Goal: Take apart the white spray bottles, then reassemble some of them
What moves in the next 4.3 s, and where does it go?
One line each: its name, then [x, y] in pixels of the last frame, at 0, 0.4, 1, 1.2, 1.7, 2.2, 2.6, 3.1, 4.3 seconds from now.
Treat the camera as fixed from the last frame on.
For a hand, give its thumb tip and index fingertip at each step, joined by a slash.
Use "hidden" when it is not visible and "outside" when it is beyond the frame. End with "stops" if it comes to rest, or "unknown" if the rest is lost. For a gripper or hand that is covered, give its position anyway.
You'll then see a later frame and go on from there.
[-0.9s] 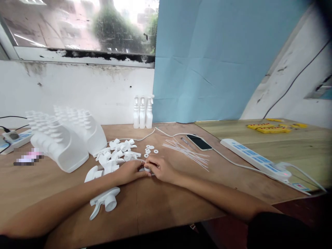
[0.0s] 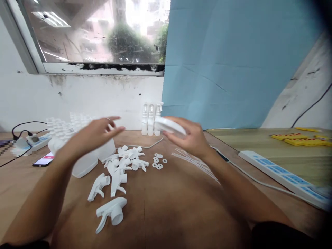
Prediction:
white trigger spray head: [169, 126] [183, 112] [198, 103] [211, 97] [203, 100] [234, 87] [289, 82] [181, 134] [150, 135]
thin plastic dip tube: hidden [164, 122] [163, 130] [169, 116] [165, 119] [176, 113] [197, 115] hidden hidden
white plastic bottle: [84, 161] [84, 161] [82, 152] [111, 145] [100, 148] [136, 143] [129, 149] [148, 168] [151, 180]
left hand: [123, 127]/[118, 125] [83, 126]/[76, 123] [85, 133]/[82, 118] [109, 133]/[113, 114] [123, 139]/[138, 116] [136, 140]/[140, 110] [140, 146]/[144, 133] [157, 158]/[158, 139] [143, 139]/[147, 130]
right hand: [165, 133]/[161, 122] [178, 116]/[177, 114] [204, 100]/[195, 100] [218, 93]/[209, 96] [211, 96]/[201, 98] [233, 94]/[247, 70] [280, 93]/[304, 74] [213, 142]/[177, 118] [148, 152]/[144, 146]

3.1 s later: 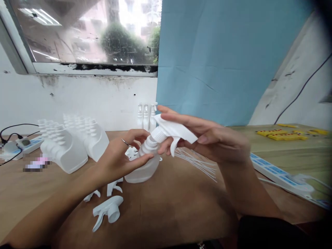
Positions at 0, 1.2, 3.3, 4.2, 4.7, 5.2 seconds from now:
white trigger spray head: [170, 131] [142, 134] [142, 135] [145, 135] [163, 111] [133, 103]
white plastic bottle: [142, 165] [144, 176] [143, 178] [145, 176] [154, 152] [131, 126]
left hand: [150, 155]/[150, 137] [136, 137]/[140, 129] unknown
right hand: [196, 136]/[166, 116] [142, 150]/[139, 145] [146, 145]/[137, 153] [144, 157]/[133, 154] [163, 125]/[155, 114] [185, 142]/[183, 140]

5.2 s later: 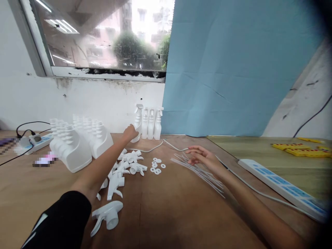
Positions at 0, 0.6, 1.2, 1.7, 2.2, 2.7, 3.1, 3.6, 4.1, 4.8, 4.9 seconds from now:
white trigger spray head: [137, 168] [137, 168] [137, 168] [138, 168] [144, 174] [157, 195] [157, 183] [154, 187] [155, 184] [153, 188] [153, 188]
small white ring washer: [163, 166] [163, 166] [163, 166] [163, 166] [163, 167] [163, 167] [165, 166] [154, 182] hidden hidden hidden
left hand: [138, 131]/[135, 128] [140, 132]/[137, 130] [142, 131]/[140, 129] [134, 174]/[138, 164] [136, 178]/[143, 179] [148, 202]/[159, 199] [153, 185]/[161, 183] [155, 192]/[157, 188] [150, 192]/[152, 180] [150, 193]/[155, 188] [150, 193]/[154, 189]
right hand: [191, 151]/[189, 148] [183, 162]/[181, 159] [174, 172]/[170, 174] [168, 168]/[161, 165] [164, 168]/[160, 169] [165, 168]/[159, 168] [163, 167]/[164, 168] [159, 185]/[151, 185] [157, 194]/[154, 184] [158, 194]/[154, 190] [157, 195]/[153, 190]

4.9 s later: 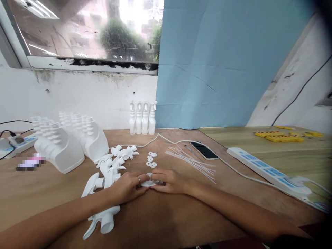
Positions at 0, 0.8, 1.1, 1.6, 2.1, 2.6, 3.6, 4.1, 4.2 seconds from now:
thin plastic dip tube: hidden hidden hidden [192, 164] [191, 140] [179, 136] [154, 139] [156, 139] [157, 140]
left hand: [146, 187]/[150, 183] [142, 185]/[148, 179] [142, 184]/[144, 184] [142, 185]/[145, 182] [143, 185]/[147, 172] [144, 185]/[148, 173] [145, 186]/[142, 181] [144, 186]/[145, 179] [144, 186]/[145, 178]
right hand: [154, 188]/[150, 183] [176, 150]/[179, 153] [178, 157]/[181, 158] [179, 153]/[180, 156] [191, 133]/[186, 132] [168, 143]/[167, 149] [146, 150]/[156, 161] stops

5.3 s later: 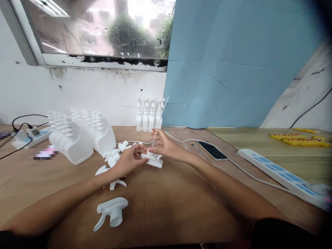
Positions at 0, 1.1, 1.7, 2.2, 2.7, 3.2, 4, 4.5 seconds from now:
white trigger spray head: [153, 158] [193, 108] [218, 94] [232, 90] [239, 85] [265, 81] [161, 127] [158, 127]
thin plastic dip tube: [158, 124] [157, 111] [163, 112] [170, 107] [181, 127] [192, 113] hidden hidden
white plastic bottle: [106, 140] [105, 138] [106, 134] [109, 135] [122, 138] [140, 155] [160, 169] [157, 171]
left hand: [148, 159]/[147, 152] [106, 120]/[100, 118] [123, 121]/[121, 112] [126, 123]/[128, 115] [141, 129]/[144, 121] [159, 146]/[162, 130] [167, 151]/[161, 126] [153, 128]/[155, 120]
right hand: [150, 152]/[151, 131] [189, 112]/[192, 110] [212, 101]/[219, 96] [223, 100]/[233, 93] [228, 99]/[236, 86] [243, 103]/[273, 74] [162, 137]/[162, 126] [163, 135]/[157, 129]

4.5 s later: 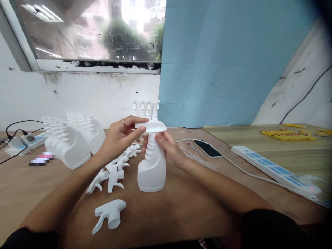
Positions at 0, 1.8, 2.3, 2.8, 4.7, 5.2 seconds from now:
white trigger spray head: [151, 128] [153, 130] [159, 132] [164, 126] [129, 103] [129, 103]
white plastic bottle: [152, 169] [154, 172] [155, 176] [158, 172] [130, 121] [130, 122]
white trigger spray head: [111, 211] [111, 211] [111, 211] [111, 211] [111, 211] [134, 208]
left hand: [146, 129]/[148, 121] [121, 124]/[133, 120] unknown
right hand: [156, 135]/[151, 130] [151, 142]/[151, 144] [154, 151]/[148, 151] [156, 142]/[146, 134] [173, 157]/[170, 160] [161, 164]/[153, 163]

